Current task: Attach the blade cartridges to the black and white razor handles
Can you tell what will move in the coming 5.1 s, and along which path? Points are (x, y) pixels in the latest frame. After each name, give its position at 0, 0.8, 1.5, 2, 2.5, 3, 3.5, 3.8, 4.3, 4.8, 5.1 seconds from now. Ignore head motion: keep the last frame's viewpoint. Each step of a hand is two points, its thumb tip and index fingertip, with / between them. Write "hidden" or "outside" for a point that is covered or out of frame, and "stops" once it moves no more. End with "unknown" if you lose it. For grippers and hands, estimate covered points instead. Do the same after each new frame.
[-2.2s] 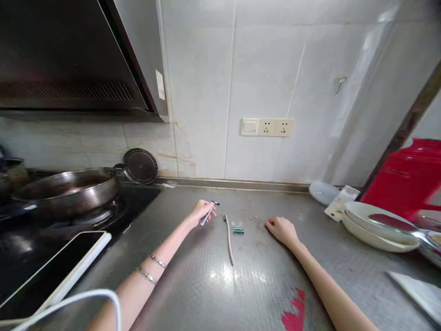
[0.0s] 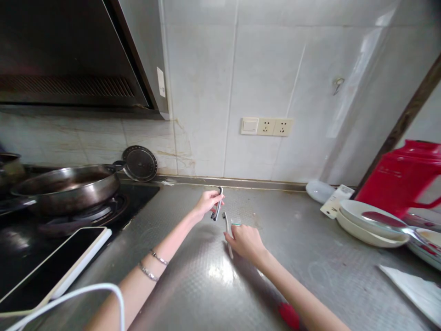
black and silver razor handle: (218, 205) (221, 197) (226, 195) (225, 196) (229, 197) stops
white toothbrush: (229, 236) (250, 187) (254, 187) (249, 191) (259, 188) (253, 193) (261, 189) (257, 190) (264, 190) (254, 193) (260, 190)
left hand: (224, 196)/(224, 199) (230, 197)/(223, 194) (235, 201)/(230, 198) (237, 202)/(232, 199) (239, 203)/(233, 200) stops
right hand: (227, 232)/(234, 237) (255, 193)/(252, 201) (257, 188)/(254, 187) (256, 191)/(250, 189) (261, 189)/(255, 189) stops

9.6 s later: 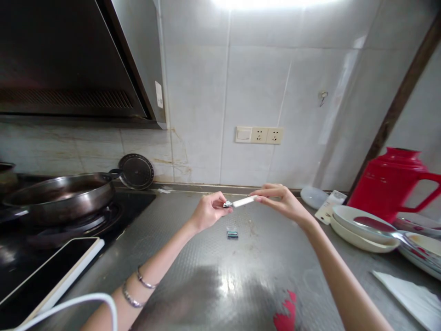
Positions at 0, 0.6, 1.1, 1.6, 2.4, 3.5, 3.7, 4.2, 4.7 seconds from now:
black and silver razor handle: (224, 205) (218, 200) (216, 210) (218, 211) (220, 205) stops
white toothbrush: (255, 198) (257, 185) (249, 188) (247, 191) (240, 209) (234, 213) (236, 212) (253, 188) (247, 194)
left hand: (234, 213)/(226, 208) (226, 200)/(220, 202) (221, 196)/(226, 204) (226, 199)/(228, 204) (224, 196)/(226, 202) (224, 197)/(227, 204) (224, 196)/(227, 202) (229, 201)/(227, 203) (231, 203)/(230, 210)
right hand: (257, 199)/(250, 197) (259, 189)/(253, 187) (248, 192)/(242, 183) (245, 193)/(239, 182) (237, 206)/(237, 194) (235, 213)/(231, 197) (234, 214)/(231, 199) (249, 185)/(244, 190) (240, 189)/(251, 203)

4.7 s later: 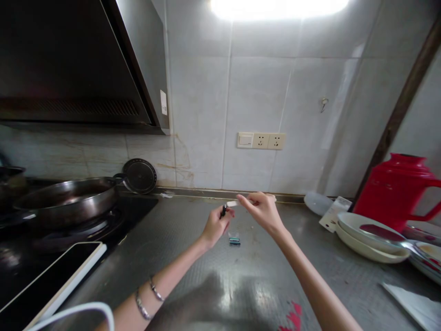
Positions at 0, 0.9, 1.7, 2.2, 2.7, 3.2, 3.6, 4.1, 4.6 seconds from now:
black and silver razor handle: (223, 214) (224, 229) (225, 220) (222, 221) (221, 219) (227, 230) (227, 231) (224, 226) (218, 217)
white toothbrush: (249, 200) (253, 203) (255, 203) (252, 212) (259, 203) (250, 206) (249, 206) (252, 204) (235, 222)
left hand: (234, 210)/(232, 217) (236, 226)/(228, 230) (236, 219)/(223, 226) (233, 218)/(221, 228) (235, 209)/(225, 220) (238, 214)/(229, 224) (238, 214)/(228, 225) (236, 209)/(226, 221) (233, 207)/(224, 218)
right hand: (242, 196)/(253, 210) (243, 199)/(251, 209) (246, 202)/(260, 212) (243, 210)/(258, 220) (255, 202)/(263, 212) (245, 207)/(253, 214) (244, 207)/(253, 215) (248, 204)/(258, 213) (232, 206)/(228, 214)

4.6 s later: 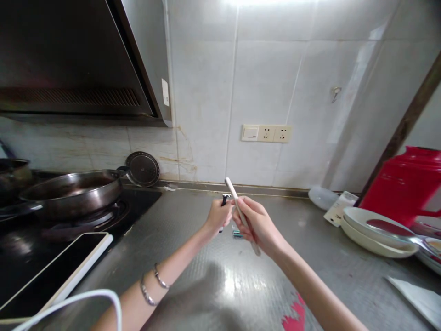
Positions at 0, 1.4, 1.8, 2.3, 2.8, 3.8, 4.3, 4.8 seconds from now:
black and silver razor handle: (223, 210) (228, 211) (213, 206) (210, 205) (211, 206) (217, 208) (223, 213) (223, 215)
white toothbrush: (242, 215) (242, 252) (259, 216) (238, 221) (235, 224) (224, 254) stops
left hand: (238, 200)/(230, 211) (244, 207)/(233, 215) (229, 196)/(218, 202) (225, 192)/(214, 199) (227, 193)/(215, 200) (233, 199)/(220, 204) (239, 206)/(227, 212) (240, 206)/(227, 212)
right hand: (239, 199)/(234, 207) (243, 224)/(240, 234) (261, 203)/(255, 203) (240, 216)/(242, 229) (236, 221)/(236, 226) (228, 231)/(229, 236) (240, 230)/(237, 229) (241, 231)/(238, 233)

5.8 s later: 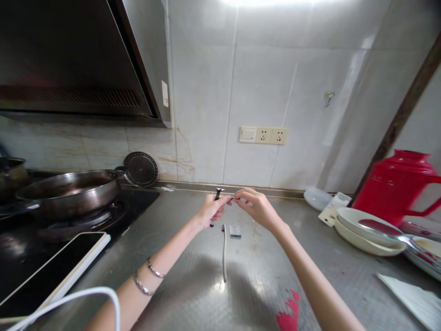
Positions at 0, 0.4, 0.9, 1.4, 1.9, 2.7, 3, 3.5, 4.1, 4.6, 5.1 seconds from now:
black and silver razor handle: (216, 206) (215, 206) (217, 208) (232, 209) (232, 210) (232, 210) (234, 212) (234, 215) (228, 209) (220, 206) (220, 236)
razor blade cartridge: (234, 199) (235, 198) (241, 194) (236, 189) (234, 190) (234, 190) (235, 193) (236, 194) (227, 190) (215, 191) (218, 223)
left hand: (231, 196)/(230, 205) (232, 198)/(229, 205) (227, 194)/(229, 200) (241, 207)/(240, 206) (240, 209)/(237, 206) (240, 209)/(237, 207) (240, 210)/(238, 209) (241, 211)/(239, 209) (237, 205)/(233, 203) (229, 201)/(222, 202) (215, 210)/(208, 220)
right hand: (238, 201)/(233, 201) (242, 200)/(237, 198) (247, 196)/(243, 193) (243, 193)/(240, 190) (241, 194)/(239, 190) (240, 195)/(238, 192) (241, 196)/(239, 195) (242, 198)/(240, 197) (238, 198)/(236, 191) (219, 216)/(226, 226) (223, 239)/(225, 246)

